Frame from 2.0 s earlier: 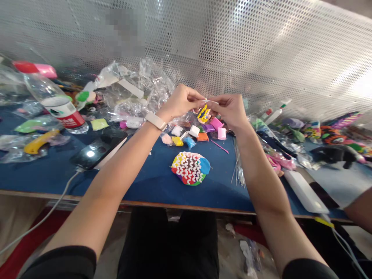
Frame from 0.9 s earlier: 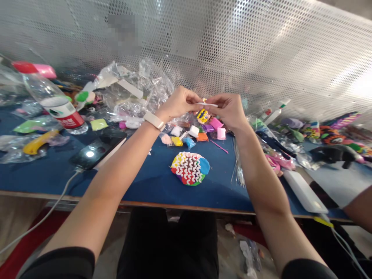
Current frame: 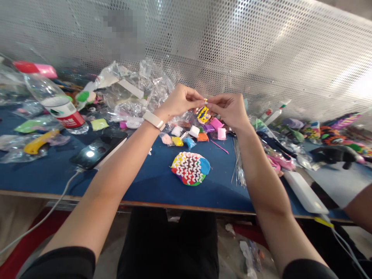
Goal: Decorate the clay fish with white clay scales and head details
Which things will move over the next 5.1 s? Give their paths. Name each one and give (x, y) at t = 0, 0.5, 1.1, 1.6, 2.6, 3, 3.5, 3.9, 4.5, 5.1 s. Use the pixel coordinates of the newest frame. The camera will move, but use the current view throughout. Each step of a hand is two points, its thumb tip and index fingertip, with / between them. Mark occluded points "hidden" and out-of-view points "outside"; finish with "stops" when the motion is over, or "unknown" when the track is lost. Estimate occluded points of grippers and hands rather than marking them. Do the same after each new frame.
thin white clay strip: (207, 102) (206, 104) (206, 104) (206, 104) (206, 104) (205, 103) (205, 103) (206, 104) (207, 126) (205, 162)
left hand: (208, 105)/(204, 104) (209, 107)/(204, 108) (210, 108)/(204, 109) (211, 106)/(203, 111) (209, 107)/(200, 115) (205, 107)/(200, 113) (204, 108)/(200, 110) (205, 111)/(202, 109) (206, 131)/(203, 135) (197, 152)/(198, 153)
right hand: (202, 107)/(206, 103) (202, 108)/(207, 104) (203, 107)/(207, 102) (203, 106)/(205, 103) (205, 104)/(205, 102) (205, 104)/(205, 103) (204, 106)/(205, 104) (204, 106)/(205, 104) (208, 126)/(208, 125) (209, 168)/(205, 170)

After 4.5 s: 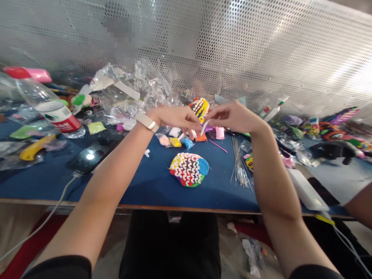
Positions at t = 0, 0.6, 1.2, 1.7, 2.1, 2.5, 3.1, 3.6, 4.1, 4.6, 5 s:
thin white clay strip: (204, 126) (203, 161) (203, 165) (203, 160) (202, 161) (202, 161) (202, 161) (203, 162) (203, 159) (207, 170) (206, 169)
left hand: (203, 132)/(200, 136) (194, 153)/(196, 154) (195, 177)/(201, 180) (196, 182)/(202, 183) (201, 188)/(203, 183) (205, 187)/(204, 182) (203, 185)/(204, 182) (202, 187)/(205, 185) (201, 184)/(205, 177) (199, 175)/(205, 171) (198, 175)/(203, 173)
right hand: (205, 126)/(205, 125) (207, 169)/(204, 170) (204, 165)/(201, 166) (203, 163)/(199, 162) (205, 158)/(201, 160) (204, 157)/(201, 159) (204, 156)/(201, 157) (204, 156)/(202, 157) (205, 156)/(203, 157) (205, 178)/(193, 151) (205, 176)/(194, 157)

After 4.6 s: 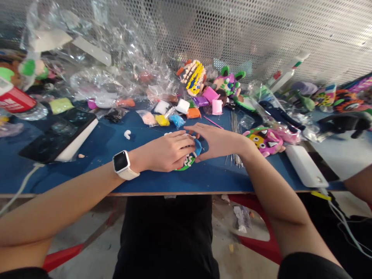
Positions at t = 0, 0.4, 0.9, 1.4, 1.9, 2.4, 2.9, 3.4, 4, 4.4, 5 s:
thin white clay strip: (195, 153) (195, 152) (192, 139) (192, 139) (192, 139) (188, 140) (188, 151) stops
small white clay lump: (127, 134) (127, 134) (127, 134) (127, 134) (127, 134) (127, 134) (126, 134) (179, 134) (146, 114) (136, 138) (139, 131)
white clay eye piece: hidden hidden hidden hidden hidden hidden hidden hidden (232, 96) (196, 118) (198, 112)
left hand: (187, 158)/(196, 154) (186, 159)/(193, 156) (184, 165)/(195, 163) (184, 169)/(196, 165) (190, 174)/(198, 165) (182, 162)/(190, 158) (123, 134)/(130, 135) (180, 135)/(178, 136) (148, 115)/(149, 118) (139, 140)/(134, 141) (141, 133)/(135, 135)
right hand: (195, 161)/(181, 131) (195, 158)/(182, 138) (195, 158)/(180, 136) (200, 146)/(187, 135) (196, 137)/(192, 139) (192, 139)/(189, 141) (189, 138)/(184, 137) (181, 139)/(175, 130) (226, 95)/(224, 92) (194, 116)/(192, 117) (195, 114)/(191, 108)

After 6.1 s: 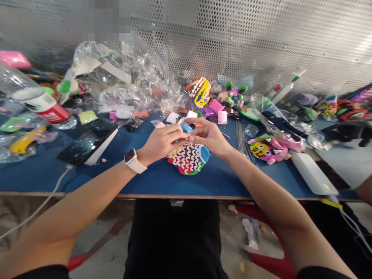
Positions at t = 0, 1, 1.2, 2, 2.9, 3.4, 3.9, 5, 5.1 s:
right hand: (187, 139)/(185, 121) (184, 146)/(183, 123) (185, 147)/(183, 123) (182, 149)/(182, 124) (182, 145)/(182, 124) (183, 142)/(184, 122) (183, 142)/(184, 122) stops

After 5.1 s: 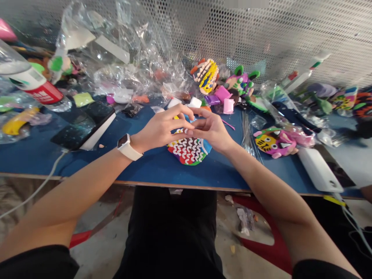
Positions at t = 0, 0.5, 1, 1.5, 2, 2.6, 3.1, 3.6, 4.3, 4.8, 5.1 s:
white clay eye piece: hidden hidden hidden hidden (212, 132) (207, 138) stops
left hand: (192, 137)/(192, 130) (192, 135)/(194, 127) (193, 137)/(193, 131) (192, 138)/(193, 129) (186, 128)/(189, 125) (185, 128)/(184, 130) (186, 129)/(185, 130) (187, 130)/(185, 131) (186, 130)/(187, 131) (185, 129)/(186, 131) (184, 128)/(183, 129)
right hand: (186, 133)/(185, 111) (187, 129)/(186, 109) (186, 134)/(184, 113) (187, 132)/(185, 112) (211, 135)/(212, 133) (208, 140)/(206, 139) (207, 141)/(205, 139) (207, 141)/(204, 140) (208, 142)/(206, 140) (208, 141)/(207, 141) (211, 139)/(209, 141)

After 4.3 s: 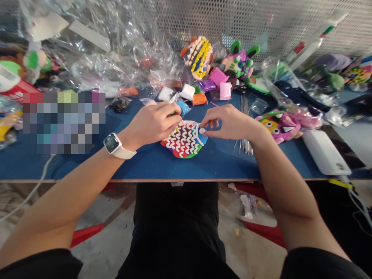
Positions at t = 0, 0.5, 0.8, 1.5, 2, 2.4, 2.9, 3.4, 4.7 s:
plastic packet of black clay: (120, 104) (120, 104) (120, 104) hidden hidden (119, 102) (135, 97) (166, 104) (175, 109)
left hand: (177, 122)/(179, 123) (177, 121)/(178, 122) (175, 119)/(175, 121) (136, 102)/(140, 102) (131, 104)/(136, 103) (122, 109)/(116, 104) (144, 100)/(146, 98) (163, 96)/(160, 113) (171, 114)/(168, 121)
right hand: (202, 133)/(200, 131) (203, 132)/(202, 132) (205, 129)/(204, 132) (204, 125)/(206, 125) (208, 120)/(208, 122) (205, 122)/(206, 124) (202, 109)/(199, 107) (178, 101)/(179, 106) (182, 112)/(184, 120)

